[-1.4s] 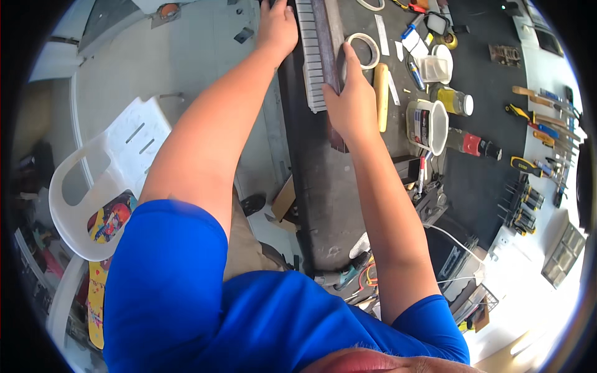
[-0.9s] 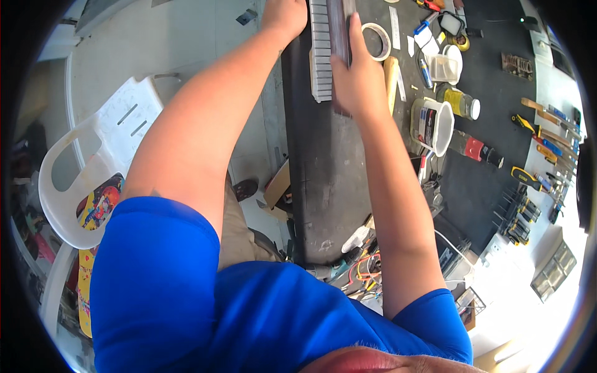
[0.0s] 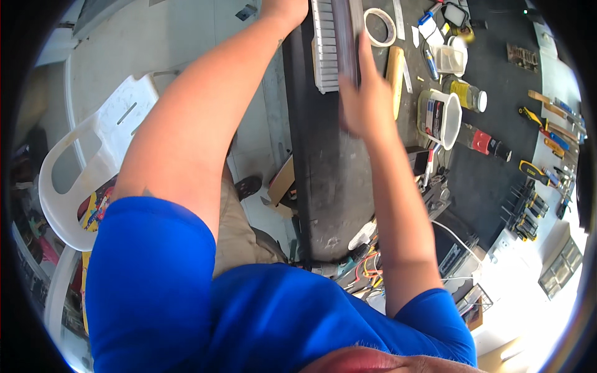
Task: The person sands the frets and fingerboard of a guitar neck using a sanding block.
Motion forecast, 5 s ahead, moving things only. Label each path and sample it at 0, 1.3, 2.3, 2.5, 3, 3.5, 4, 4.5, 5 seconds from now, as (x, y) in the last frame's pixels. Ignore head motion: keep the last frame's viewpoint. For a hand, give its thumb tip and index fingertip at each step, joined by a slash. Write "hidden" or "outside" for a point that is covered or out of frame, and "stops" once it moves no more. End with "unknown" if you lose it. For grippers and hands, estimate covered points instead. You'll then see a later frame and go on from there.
long dark sanding beam: (349, 42) (335, 59) (339, 32) (335, 57) (339, 61) (345, 54) (347, 31) (349, 31) outside
right hand: (351, 78)/(369, 34) (333, 101)/(349, 55) (344, 54)/(359, 11) (332, 88)/(348, 42) (336, 103)/(355, 57) (338, 87)/(354, 36) (350, 59)/(362, 19) (341, 49)/(358, 12) (324, 73)/(347, 27)

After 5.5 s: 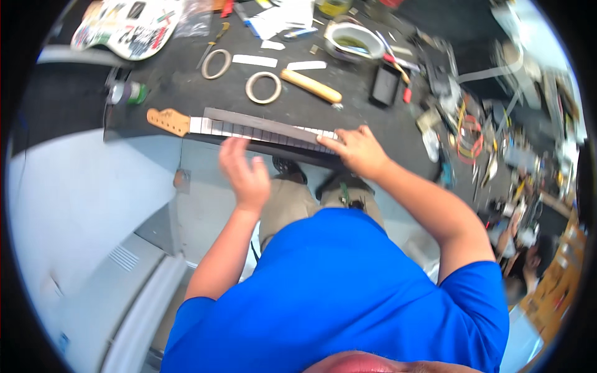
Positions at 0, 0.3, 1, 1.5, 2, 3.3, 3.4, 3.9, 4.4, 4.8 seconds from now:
long dark sanding beam: (271, 127) (293, 133) (316, 138) (324, 139) (330, 133) (328, 134) (334, 126) (327, 124) (317, 138) (323, 126)
left hand: (261, 157)/(248, 141) (345, 143)/(376, 130) (354, 144)/(386, 138) (359, 142)/(387, 137) (361, 137)/(388, 130) (359, 136)/(388, 130) (373, 135)/(399, 127) (362, 133)/(389, 125) (343, 136)/(373, 134) (352, 129)/(381, 121)
right hand: (344, 148)/(318, 136) (371, 156)/(378, 123) (414, 173)/(405, 192) (418, 174)/(411, 189) (416, 172)/(410, 187) (334, 147)/(376, 155) (334, 143)/(376, 151) (334, 144)/(375, 151) stops

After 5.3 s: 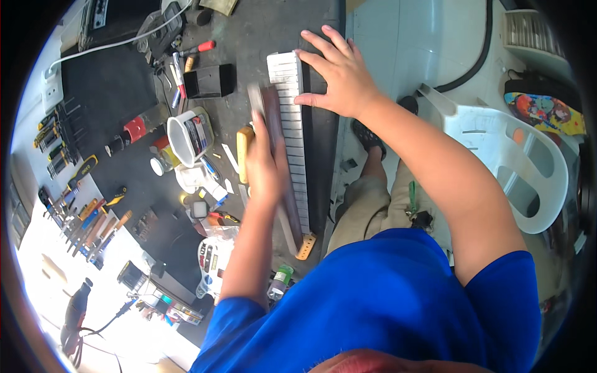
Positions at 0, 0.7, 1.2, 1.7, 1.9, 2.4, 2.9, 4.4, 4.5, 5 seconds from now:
long dark sanding beam: (283, 177) (270, 124) (272, 136) (279, 157) (281, 160) (272, 136) (271, 124) (291, 187) (282, 156) (273, 128)
left hand: (275, 121)/(249, 91) (263, 74)/(232, 45) (269, 88)/(240, 58) (276, 117)/(247, 85) (278, 116)/(251, 81) (271, 94)/(243, 59) (268, 78)/(242, 45) (287, 133)/(265, 104) (279, 101)/(254, 70) (276, 79)/(249, 50)

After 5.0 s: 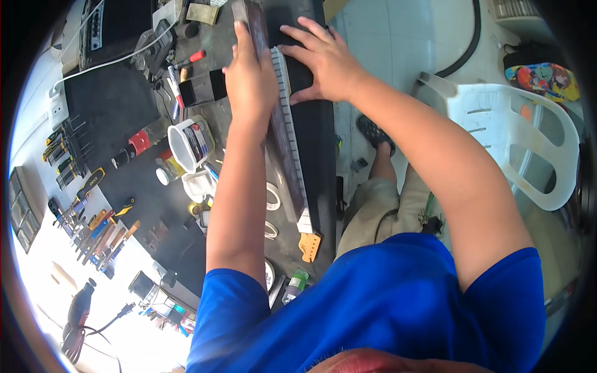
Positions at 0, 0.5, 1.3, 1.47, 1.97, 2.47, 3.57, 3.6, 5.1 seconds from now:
long dark sanding beam: (277, 121) (289, 134) (296, 135) (300, 164) (283, 126) (272, 124) (268, 137) (262, 126) (276, 167)
left hand: (276, 73)/(248, 47) (284, 92)/(259, 63) (287, 81)/(262, 53) (291, 110)/(267, 82) (276, 73)/(247, 46) (265, 75)/(235, 47) (270, 99)/(245, 67) (264, 77)/(237, 48) (277, 121)/(252, 91)
right hand: (299, 96)/(285, 47) (303, 94)/(289, 46) (303, 93)/(290, 46) (304, 92)/(292, 44) (300, 94)/(288, 47) (285, 78)/(289, 47) (287, 77)/(292, 44) (284, 75)/(288, 43) (289, 77)/(296, 45)

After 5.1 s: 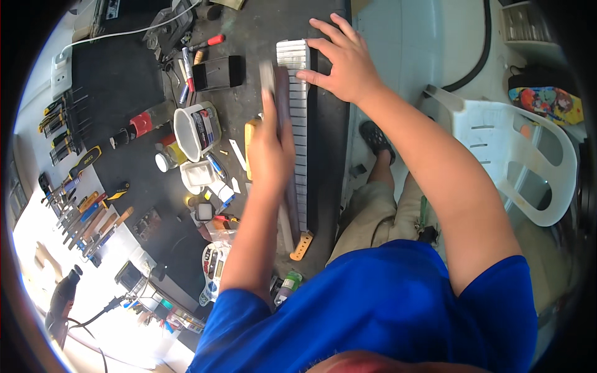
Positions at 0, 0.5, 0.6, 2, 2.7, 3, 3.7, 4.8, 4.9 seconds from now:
long dark sanding beam: (285, 166) (271, 197) (264, 312) stops
left hand: (283, 119)/(261, 86) (284, 111)/(265, 76) (239, 198)/(276, 139) (357, 208)/(352, 196) (125, 318)/(76, 294) (151, 361)/(176, 362) (186, 354)/(209, 350) (248, 334)/(278, 313) (239, 348)/(274, 347)
right hand: (299, 75)/(308, 43) (373, 70)/(380, 52) (440, 114)/(451, 120) (518, 163)/(520, 165) (517, 140)/(517, 136) (512, 139)/(512, 137) (502, 140)/(504, 139) unknown

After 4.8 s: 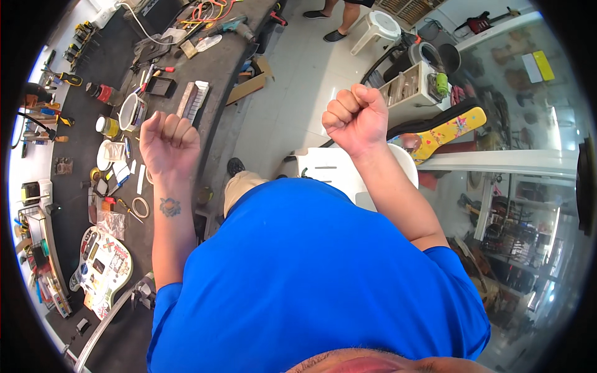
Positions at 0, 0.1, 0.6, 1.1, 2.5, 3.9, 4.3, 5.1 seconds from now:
long dark sanding beam: (186, 101) (186, 101) (186, 101) (186, 101) (178, 126) (181, 131) (183, 131) (191, 116)
left hand: (155, 115)/(159, 140) (149, 115)/(161, 123) (164, 113)/(170, 137) (175, 104)/(178, 128) (194, 104)/(197, 78) (192, 116)/(195, 94) (192, 120)/(196, 97) (199, 105)/(203, 82)
right hand: (366, 89)/(365, 110) (366, 83)/(360, 99) (354, 97)/(358, 117) (346, 108)/(350, 127) (211, 120)/(214, 104) (209, 113)/(214, 91) (206, 114)/(211, 88) (203, 115)/(210, 90)

